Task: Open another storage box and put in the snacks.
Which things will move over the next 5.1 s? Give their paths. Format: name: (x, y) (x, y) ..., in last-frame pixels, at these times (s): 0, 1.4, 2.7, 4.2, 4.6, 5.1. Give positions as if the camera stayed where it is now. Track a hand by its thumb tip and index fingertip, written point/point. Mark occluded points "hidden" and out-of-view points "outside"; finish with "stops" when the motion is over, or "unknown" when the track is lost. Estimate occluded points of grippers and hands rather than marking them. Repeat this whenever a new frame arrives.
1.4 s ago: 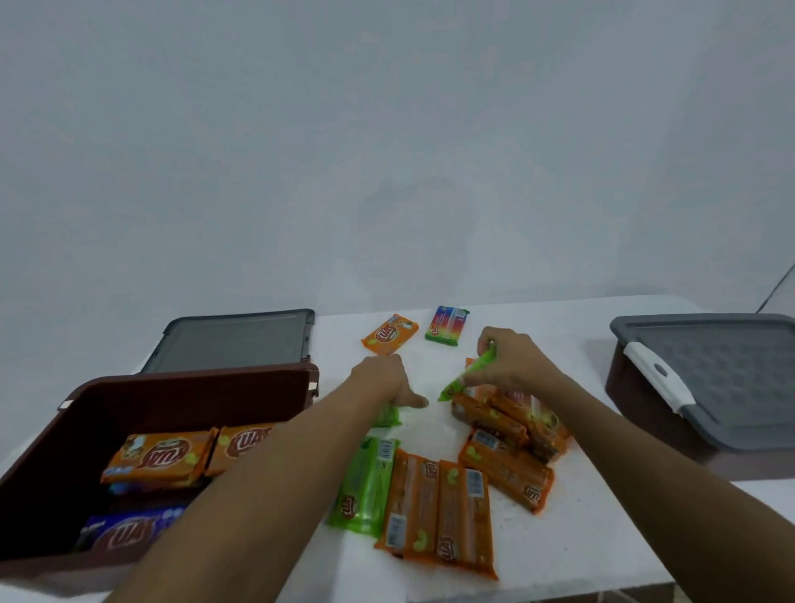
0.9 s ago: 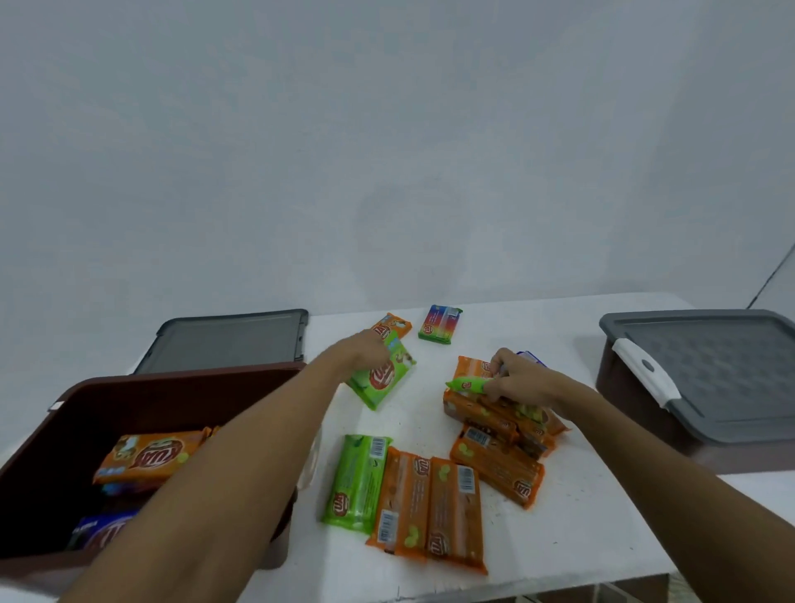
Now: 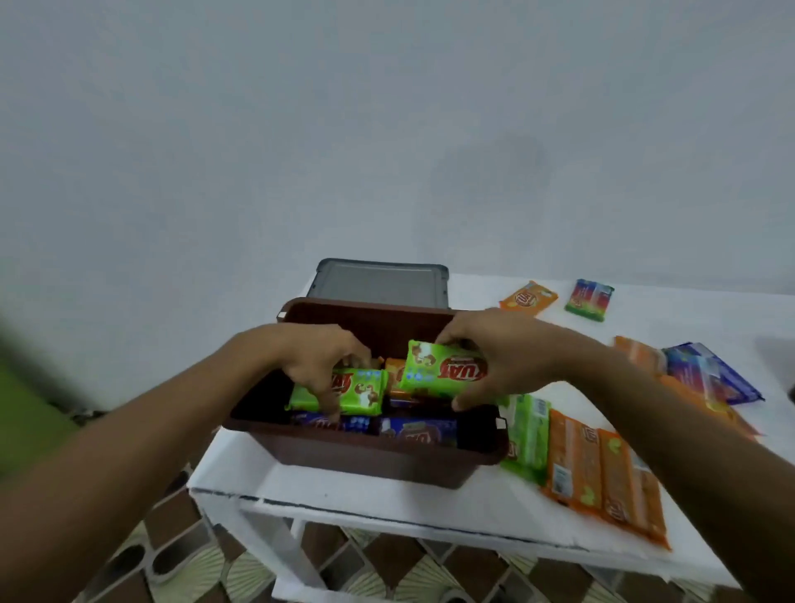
green snack packet: (338, 392) hidden hidden hidden hidden (327, 419)
green snack packet: (445, 370) (419, 427) stops
rainbow snack packet: (589, 298) (589, 298) (597, 300) (565, 336) (544, 309) (369, 335)
rainbow snack packet: (696, 373) (714, 375) (704, 368) (704, 365) (666, 327) (478, 329)
left hand: (335, 421)/(362, 380) (607, 341)/(596, 334) (598, 297)/(592, 287) (564, 357)/(572, 314) (535, 332)/(556, 283) (355, 365)/(382, 309)
right hand: (446, 403)/(434, 345) (727, 366)/(708, 361) (675, 390)/(679, 339) (688, 384)/(691, 342) (648, 353)/(652, 309) (468, 357)/(476, 306)

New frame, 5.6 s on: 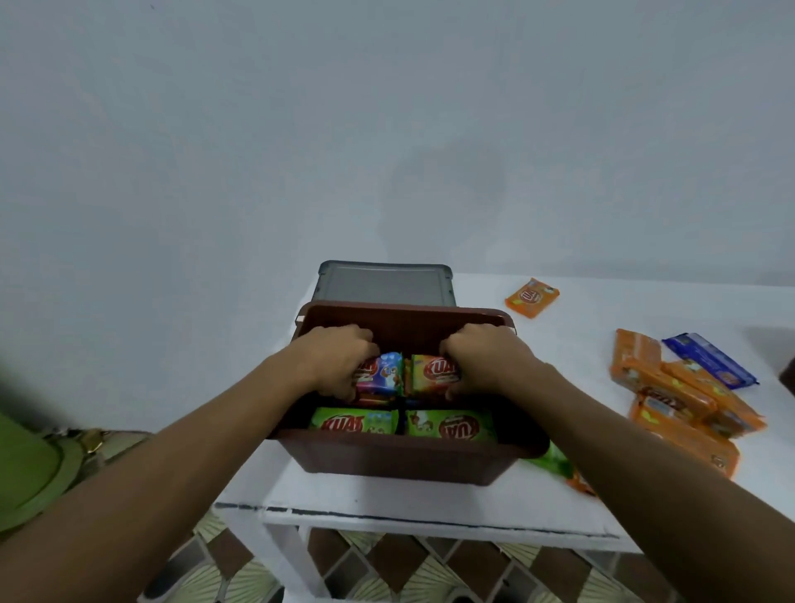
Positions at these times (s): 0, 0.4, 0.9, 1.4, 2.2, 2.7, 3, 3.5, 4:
green snack packet: (550, 461) (550, 461) (550, 461) (550, 461) (551, 449) (543, 420) (627, 364) (631, 406) (638, 398)
blue snack packet: (711, 359) (711, 359) (711, 359) (711, 359) (692, 351) (699, 359) (693, 357) (695, 392) (691, 380)
left hand: (356, 393)/(380, 347) (366, 385)/(370, 345) (361, 386)/(380, 332) (381, 393)/(374, 339) (601, 400)/(581, 374) (563, 398)/(550, 367) (625, 370)/(617, 347) (640, 439)/(616, 382) (623, 425)/(625, 371)
right hand: (443, 396)/(446, 356) (432, 396)/(433, 352) (440, 395)/(442, 352) (432, 384)/(440, 362) (723, 363)/(707, 343) (722, 368)/(725, 346) (729, 356)/(716, 339) (715, 415)/(710, 371) (718, 421)/(713, 355)

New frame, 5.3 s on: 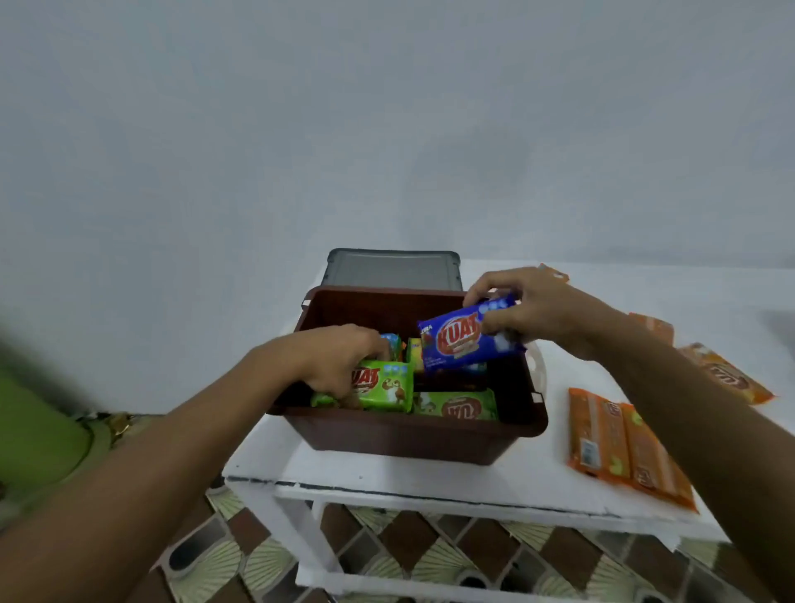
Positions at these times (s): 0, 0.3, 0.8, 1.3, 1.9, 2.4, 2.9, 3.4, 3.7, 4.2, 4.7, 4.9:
green snack packet: (370, 385) (371, 397) (362, 400) stops
blue snack packet: (470, 333) (448, 388) (438, 405) (440, 407) (456, 406) stops
orange snack packet: (666, 376) (666, 376) (666, 376) (666, 376) (666, 376) (666, 376) (685, 387) (684, 372) (665, 365) (661, 408) (638, 406) (638, 432)
orange snack packet: (713, 387) (713, 387) (713, 387) (713, 387) (713, 387) (713, 387) (746, 387) (760, 397) (770, 405) (747, 421) (728, 415) (726, 415)
left hand: (353, 403)/(383, 365) (363, 410)/(386, 377) (366, 410)/(373, 384) (366, 409)/(385, 390) (390, 375)/(376, 365) (630, 358)/(619, 338) (668, 374)/(674, 368) (670, 377)/(675, 363) (655, 337)/(653, 340) (679, 332)/(658, 390) (655, 430)/(644, 375) (654, 393)/(633, 375)
right hand: (476, 319)/(469, 303) (458, 374)/(454, 353) (449, 403)/(445, 380) (452, 407)/(436, 390) (463, 329)/(457, 326) (696, 405)/(693, 360) (790, 403)/(770, 401) outside/(782, 406) outside/(792, 400) (794, 412)/(758, 401) (738, 450)/(723, 390) (733, 449)/(723, 388)

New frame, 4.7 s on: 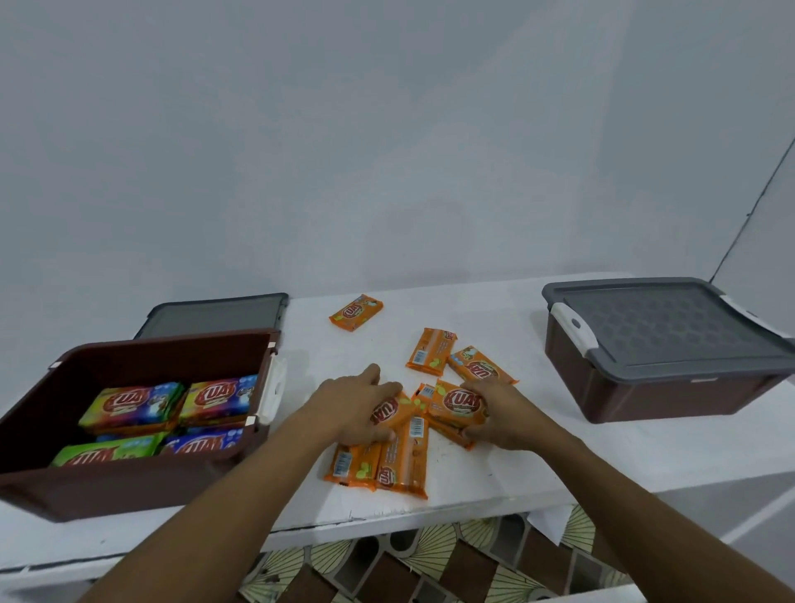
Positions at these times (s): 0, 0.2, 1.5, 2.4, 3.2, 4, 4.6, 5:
orange snack packet: (389, 410) (388, 434) (332, 351) (136, 400) (136, 396) (126, 399) stops
orange snack packet: (460, 404) (461, 404) (428, 353) (206, 391) (210, 388) (220, 387) stops
left hand: (399, 429)/(401, 382) (396, 396)/(393, 383) (329, 378)/(338, 319) (130, 419)/(152, 372) (132, 423)/(156, 364) (202, 361)/(205, 338) (390, 416)/(384, 379) (450, 438)/(467, 397)
right hand: (459, 433)/(459, 383) (459, 433)/(461, 382) (421, 381)/(433, 338) (211, 407)/(213, 373) (214, 413)/(217, 368) (263, 330)/(265, 334) (462, 393)/(468, 364) (477, 404)/(492, 372)

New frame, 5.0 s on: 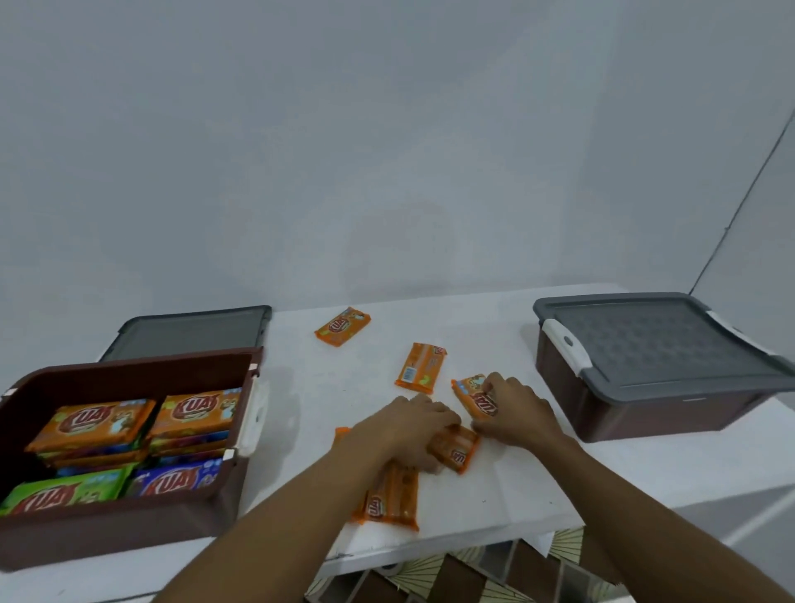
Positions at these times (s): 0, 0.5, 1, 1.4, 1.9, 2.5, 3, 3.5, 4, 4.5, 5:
orange snack packet: (452, 445) (407, 395) (381, 396) (373, 406) (373, 386) (149, 399) (106, 476) (111, 474) (52, 481) stops
orange snack packet: (478, 398) (471, 417) (461, 427) (460, 429) (460, 418) (246, 376) (163, 467) (156, 473) (169, 472) stops
orange snack packet: (348, 466) (348, 466) (348, 466) (348, 466) (348, 466) (348, 466) (348, 466) (348, 466) (348, 466) (351, 477) (384, 424)
orange snack packet: (393, 495) (393, 495) (393, 495) (393, 495) (393, 495) (393, 495) (393, 495) (393, 495) (393, 495) (417, 454) (430, 425)
left hand: (442, 462)/(459, 418) (405, 360)/(400, 385) (384, 390)/(381, 363) (352, 404)/(392, 380) (378, 409)/(376, 368) (130, 445)/(137, 385) (20, 496)/(70, 467) (63, 491)/(95, 458) (239, 414)/(243, 396) (343, 506)/(360, 442) (389, 435)/(382, 428)
right hand: (470, 424)/(485, 390) (491, 431)/(481, 417) (467, 446)/(464, 392) (454, 448)/(458, 403) (456, 438)/(459, 396) (234, 408)/(246, 353) (166, 476)/(167, 445) (155, 463)/(157, 444) (318, 431)/(315, 413) (400, 499)/(421, 418) (425, 437)/(431, 416)

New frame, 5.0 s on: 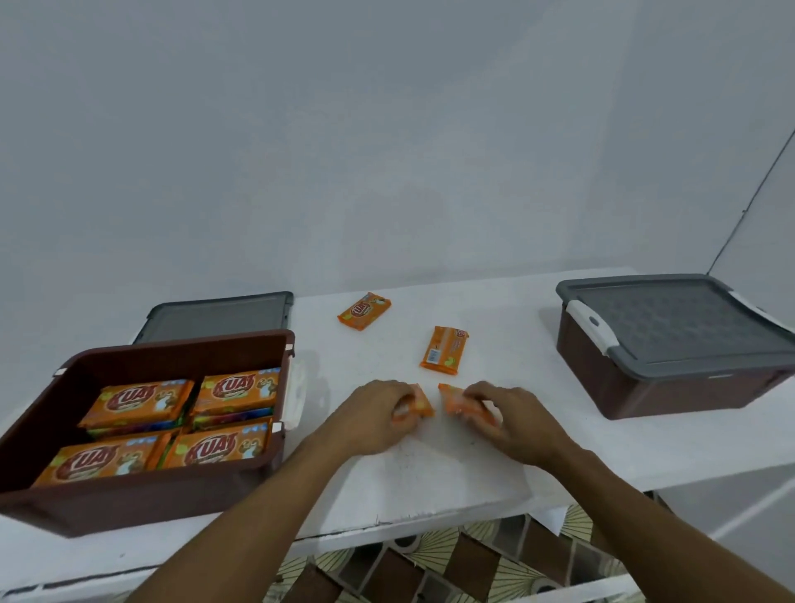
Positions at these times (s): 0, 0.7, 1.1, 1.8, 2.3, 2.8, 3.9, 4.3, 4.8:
orange snack packet: (415, 402) (405, 404) (413, 404) (410, 393) (411, 402) (409, 398) (408, 338) (201, 346) (152, 394)
orange snack packet: (462, 402) (478, 399) (473, 404) (490, 393) (496, 402) (497, 399) (480, 350) (302, 333) (218, 383)
left hand: (421, 411)/(413, 406) (389, 390)/(378, 370) (439, 397)/(419, 386) (410, 417)/(401, 377) (405, 428)/(397, 354) (404, 421)/(378, 346) (407, 361)/(389, 295) (188, 376)/(190, 322) (133, 413)/(147, 378)
right hand: (459, 412)/(461, 394) (490, 393)/(493, 368) (472, 397)/(468, 370) (502, 415)/(495, 379) (504, 423)/(501, 372) (505, 424)/(507, 373) (480, 378)/(488, 336) (316, 360)/(317, 329) (238, 395)/(235, 376)

